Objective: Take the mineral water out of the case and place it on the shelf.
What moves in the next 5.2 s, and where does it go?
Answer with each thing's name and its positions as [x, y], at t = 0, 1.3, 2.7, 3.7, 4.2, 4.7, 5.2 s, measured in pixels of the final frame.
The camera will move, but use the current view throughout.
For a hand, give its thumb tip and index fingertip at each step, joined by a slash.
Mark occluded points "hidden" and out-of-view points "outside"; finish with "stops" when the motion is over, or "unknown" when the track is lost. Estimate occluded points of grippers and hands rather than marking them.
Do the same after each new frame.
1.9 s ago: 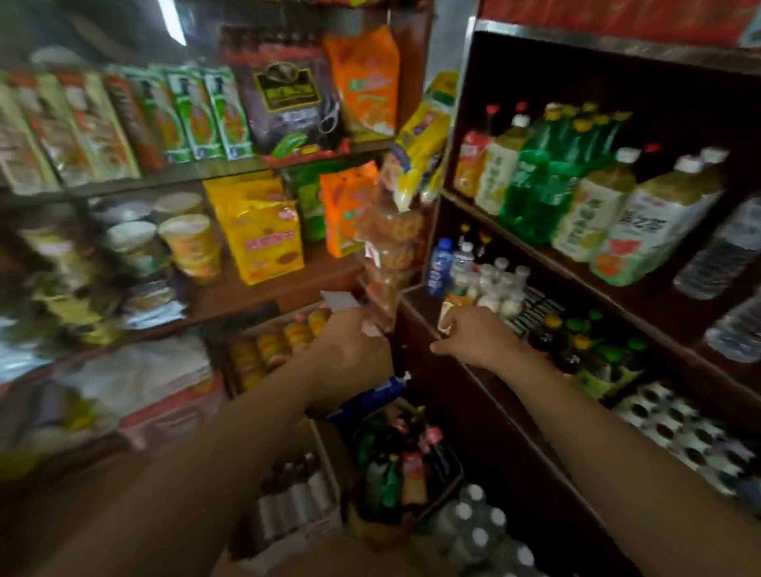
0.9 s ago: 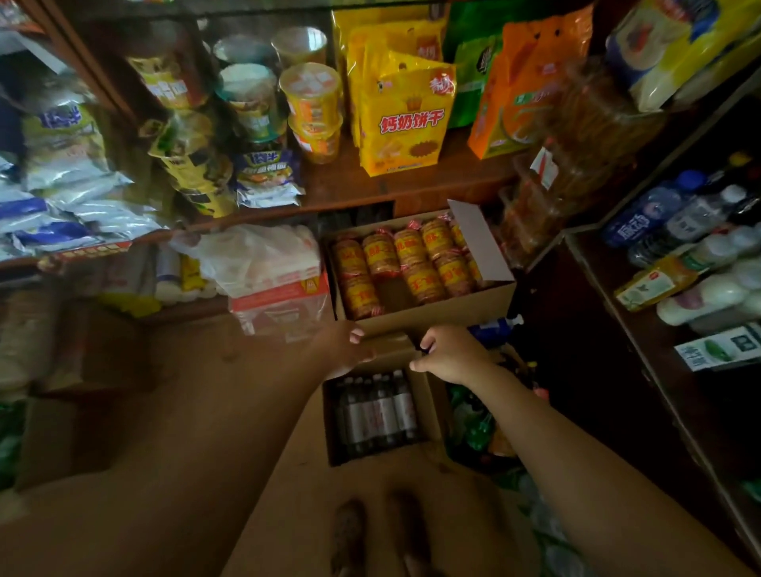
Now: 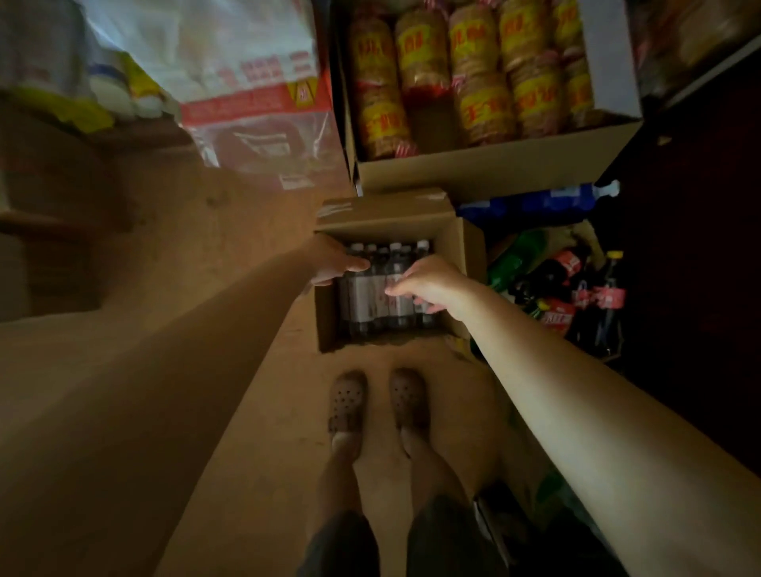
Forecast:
water bottle with white and red label: [359, 293] [360, 287] [472, 141] hidden hidden hidden hidden
left hand: [371, 264]/[347, 254] [376, 269]/[366, 262] [524, 50]/[505, 29] unknown
right hand: [383, 289]/[395, 283] [349, 315]/[376, 294] [431, 237]/[426, 149] unknown

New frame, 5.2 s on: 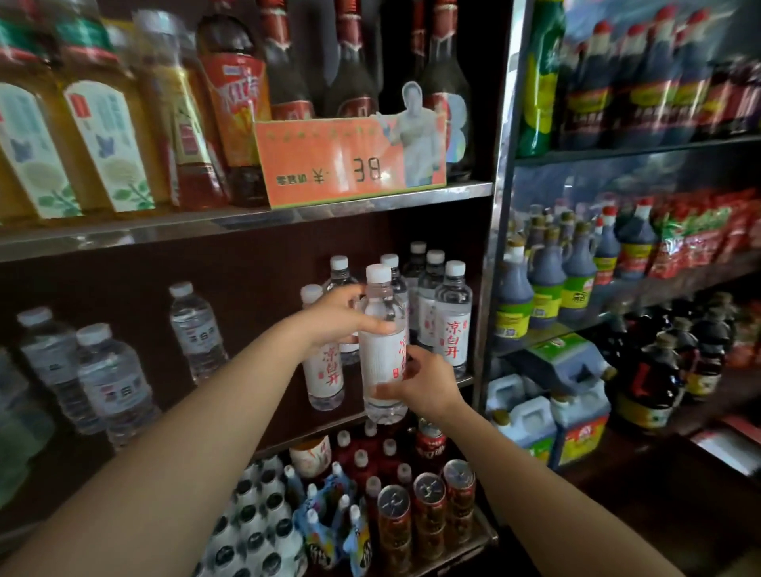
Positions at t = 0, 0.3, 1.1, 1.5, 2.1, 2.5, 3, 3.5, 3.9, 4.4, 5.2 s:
water bottle with white and red label: [383, 347] [397, 344] [392, 313] [395, 312] [400, 311] stops
left hand: [397, 328]/[390, 298] [412, 330]/[403, 307] [400, 306]/[390, 279] [406, 307]/[390, 279] [405, 313]/[388, 291] [378, 318]/[369, 307] [131, 501]/[131, 454] unknown
right hand: [369, 392]/[386, 365] [385, 378]/[406, 359] [379, 342]/[409, 325] [385, 342]/[412, 319] [392, 344]/[412, 318] [381, 342]/[396, 319] [178, 484]/[203, 436] unknown

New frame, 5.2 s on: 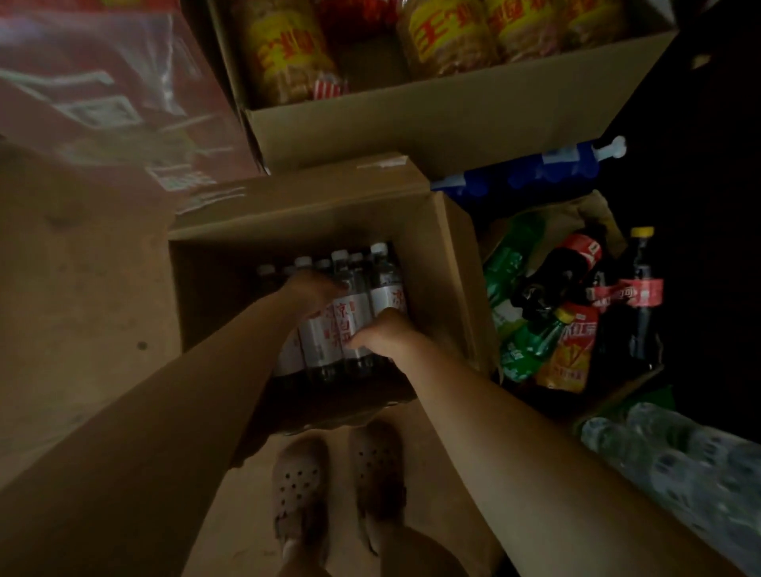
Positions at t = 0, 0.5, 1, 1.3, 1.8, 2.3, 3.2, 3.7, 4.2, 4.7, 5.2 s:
water bottle with white and red label: [351, 315] [353, 315] [363, 316] [365, 310] hidden hidden hidden hidden hidden hidden hidden
left hand: [349, 285]/[340, 286] [362, 260]/[350, 263] [382, 268]/[368, 262] [391, 247]/[376, 250] unknown
right hand: [342, 346]/[359, 331] [342, 336]/[357, 328] [348, 346]/[367, 333] [332, 352]/[370, 314] unknown

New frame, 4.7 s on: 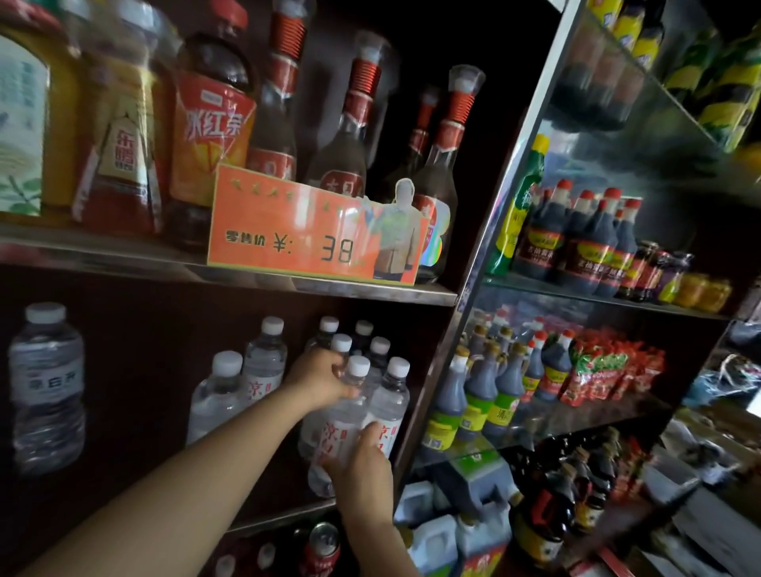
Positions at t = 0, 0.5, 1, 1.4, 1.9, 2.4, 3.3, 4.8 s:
left hand: [363, 395]/[347, 386] [291, 403]/[284, 394] unknown
right hand: [320, 451]/[358, 437] [291, 401]/[320, 417] outside unknown

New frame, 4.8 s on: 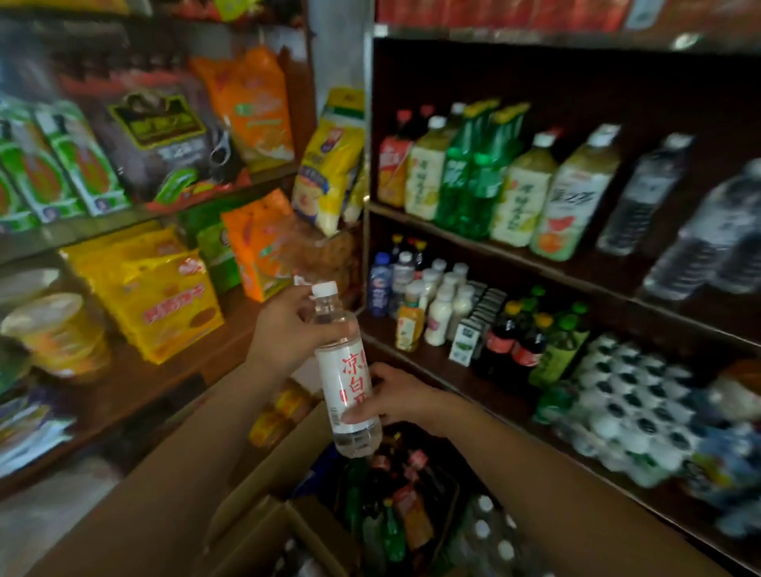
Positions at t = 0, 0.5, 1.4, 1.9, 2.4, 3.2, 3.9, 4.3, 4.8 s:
water bottle with white and red label: [345, 371] [627, 218] outside outside outside outside outside outside outside
left hand: [352, 326]/[332, 305] [674, 165]/[633, 108] outside outside outside outside outside outside outside
right hand: [340, 420]/[350, 385] [607, 274]/[607, 248] outside outside outside outside outside outside outside

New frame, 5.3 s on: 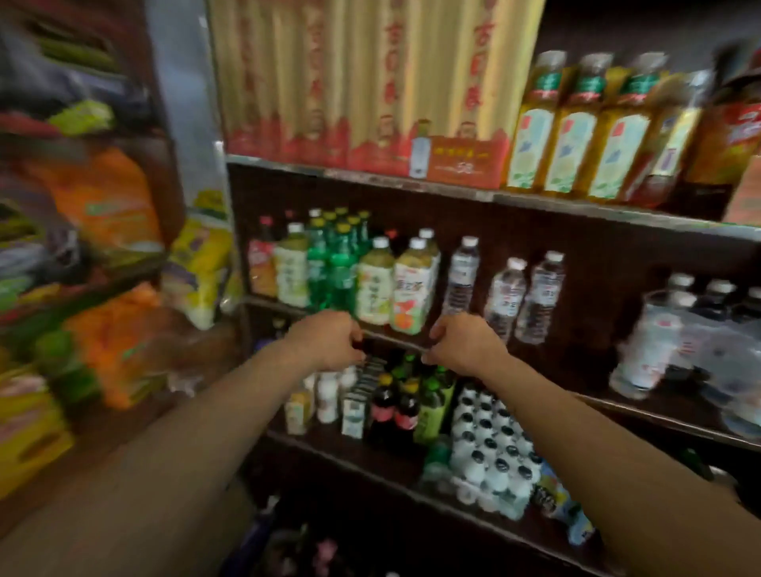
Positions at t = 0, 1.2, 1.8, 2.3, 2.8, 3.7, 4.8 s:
water bottle with white and red label: hidden outside outside outside outside outside [577, 310]
left hand: [368, 353]/[358, 351] outside outside outside outside [151, 543]/[138, 492] [579, 307]/[586, 274]
right hand: [424, 355]/[435, 349] outside outside unknown

